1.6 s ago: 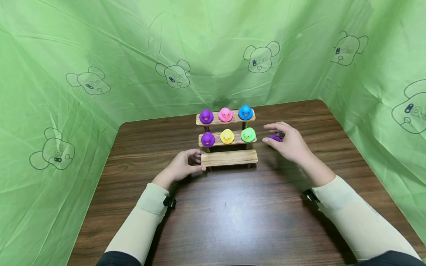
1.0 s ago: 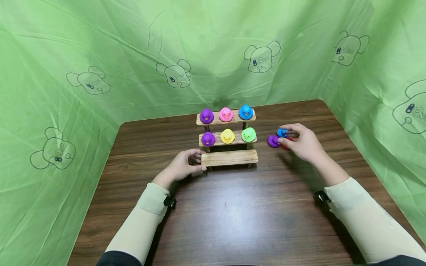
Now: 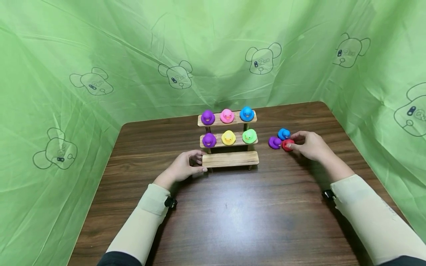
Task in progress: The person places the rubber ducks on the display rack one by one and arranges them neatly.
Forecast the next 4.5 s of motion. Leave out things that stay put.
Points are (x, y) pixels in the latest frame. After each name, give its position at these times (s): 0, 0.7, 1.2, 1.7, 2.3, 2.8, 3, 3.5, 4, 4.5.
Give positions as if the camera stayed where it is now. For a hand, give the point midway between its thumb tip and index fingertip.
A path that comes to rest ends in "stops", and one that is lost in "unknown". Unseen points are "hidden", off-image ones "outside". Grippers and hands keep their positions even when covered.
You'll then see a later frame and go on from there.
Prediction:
red rubber duck: (288, 146) (288, 146) (288, 146) (287, 144) (283, 143) (269, 148) (264, 151) (248, 157) (233, 159) (221, 161)
right hand: (290, 140) (289, 144) (289, 143) (288, 142) (284, 142) (270, 148) (264, 151) (247, 158) (232, 161) (219, 161)

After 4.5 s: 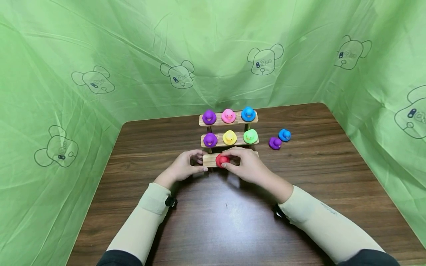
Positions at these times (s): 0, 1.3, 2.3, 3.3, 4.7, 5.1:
red rubber duck: (222, 160) (212, 160) stops
right hand: (220, 161) (208, 161) (207, 160) (231, 160) (278, 140) (277, 141)

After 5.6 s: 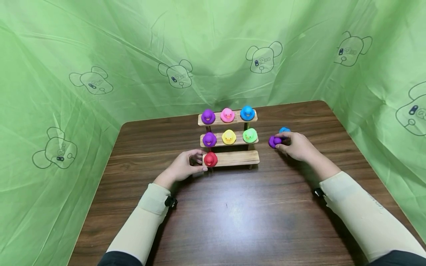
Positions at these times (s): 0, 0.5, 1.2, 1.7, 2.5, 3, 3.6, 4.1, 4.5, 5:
purple rubber duck: (275, 142) (275, 143) (275, 143) (276, 142) (266, 150) (254, 154) (240, 157) (232, 157) stops
right hand: (276, 141) (276, 142) (277, 141) (276, 141) (267, 150) (254, 155) (239, 157) (230, 158) (227, 158) (226, 158)

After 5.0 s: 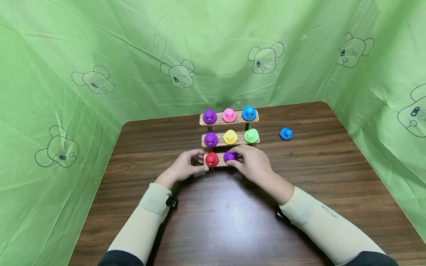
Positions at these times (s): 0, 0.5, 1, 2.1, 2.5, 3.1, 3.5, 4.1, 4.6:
right hand: (227, 159) (228, 159) (232, 158) (270, 140) (281, 132) (288, 128) (287, 129) (286, 133) (286, 133)

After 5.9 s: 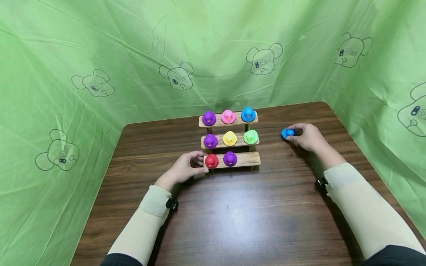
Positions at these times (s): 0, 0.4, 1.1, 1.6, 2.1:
blue rubber duck: (288, 134) (285, 135) (274, 145) (266, 152) (256, 157)
right hand: (287, 134) (285, 134) (274, 145) (265, 153) (255, 159)

